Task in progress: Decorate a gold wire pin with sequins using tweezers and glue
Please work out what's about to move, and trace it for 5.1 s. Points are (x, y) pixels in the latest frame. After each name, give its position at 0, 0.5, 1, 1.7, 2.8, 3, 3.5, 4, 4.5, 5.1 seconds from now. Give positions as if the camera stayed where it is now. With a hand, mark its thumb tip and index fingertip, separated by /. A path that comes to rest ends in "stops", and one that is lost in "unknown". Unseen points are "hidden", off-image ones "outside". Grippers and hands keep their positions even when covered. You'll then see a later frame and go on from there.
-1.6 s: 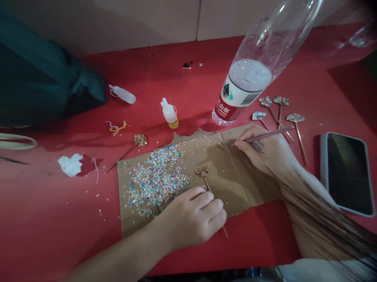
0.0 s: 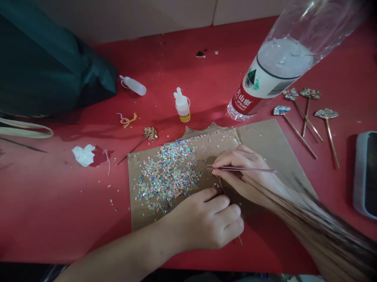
pink metal tweezers: (242, 169) (236, 170) (233, 170) (234, 168) (251, 161) (263, 156) (257, 162) (256, 162) (258, 159) (227, 158)
left hand: (234, 222)/(235, 220) (235, 225)/(235, 222) (235, 225)/(234, 223) (236, 225)/(234, 226) (233, 219)/(234, 218) (231, 213)/(232, 213) (231, 213)/(233, 211) (231, 211)/(232, 210) (232, 212)/(233, 210) (231, 212)/(229, 212)
right hand: (215, 169)/(218, 171) (212, 173)/(215, 175) (211, 174)/(214, 176) (212, 171)/(214, 176) (224, 164)/(225, 170) (232, 161)/(231, 165) (230, 168)/(230, 171) (229, 168)/(230, 170) (228, 166)/(229, 168) (209, 162)/(208, 165)

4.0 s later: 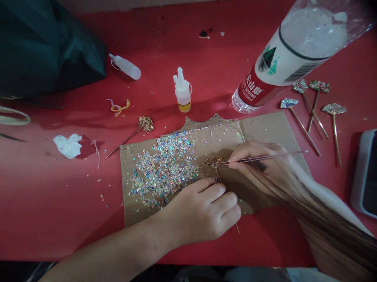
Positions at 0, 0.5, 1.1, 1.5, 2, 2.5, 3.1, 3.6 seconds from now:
pink metal tweezers: (260, 158) (264, 155) (230, 153) (242, 143) (199, 164) stops
left hand: (230, 208)/(232, 207) (232, 209)/(232, 206) (231, 209)/(229, 209) (224, 202)/(222, 200) (210, 207)/(209, 205) (208, 208)/(209, 205) (205, 204)/(205, 205) (206, 208)/(205, 207)
right hand: (231, 164)/(231, 165) (230, 162)/(230, 163) (209, 156)/(209, 160) (215, 148)/(216, 152) (176, 171)/(180, 175) (177, 170)/(181, 173) (176, 171)/(180, 177) (177, 170)/(182, 173)

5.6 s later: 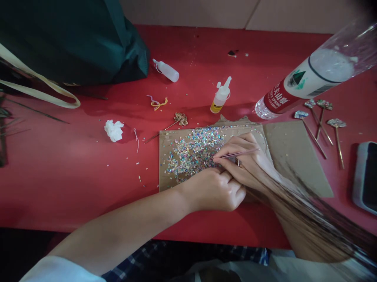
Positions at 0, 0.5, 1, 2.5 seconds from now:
pink metal tweezers: hidden (235, 154) (236, 153) (280, 144)
left hand: (236, 188)/(233, 191) (236, 188)/(233, 191) (236, 188)/(233, 190) (235, 178)/(241, 165)

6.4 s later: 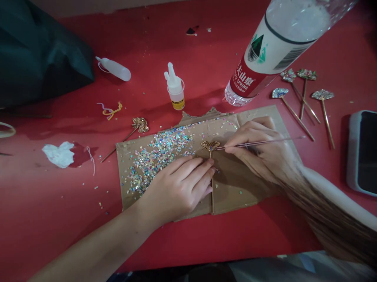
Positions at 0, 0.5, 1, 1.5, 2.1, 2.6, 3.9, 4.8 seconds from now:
pink metal tweezers: hidden (257, 141) (249, 139) (231, 133) (230, 133) (240, 131) (266, 137) (243, 147)
gold wire pin with ornate head: (211, 160) (210, 160) (210, 164) (209, 163) (209, 163) (209, 163) (209, 182) (208, 179)
left hand: (211, 188)/(214, 171) (210, 189)/(215, 170) (211, 191)/(215, 174) (208, 192)/(213, 176) (206, 191)/(213, 176) (207, 190)/(213, 174) (215, 195)/(209, 172) (220, 251)/(209, 229)

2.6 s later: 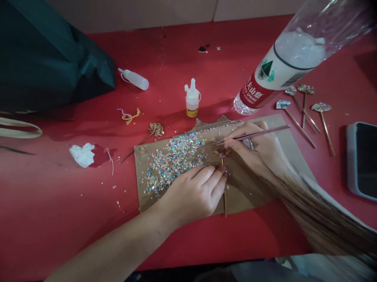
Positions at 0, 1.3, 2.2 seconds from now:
pink metal tweezers: (252, 136) (276, 142) (255, 150)
gold wire pin with ornate head: (223, 164) (224, 181) (223, 178)
left hand: (220, 190)/(226, 175) (228, 194)/(222, 172) (237, 244)/(225, 225)
right hand: (226, 140)/(227, 144) (243, 154)/(246, 155) (226, 158)/(231, 159)

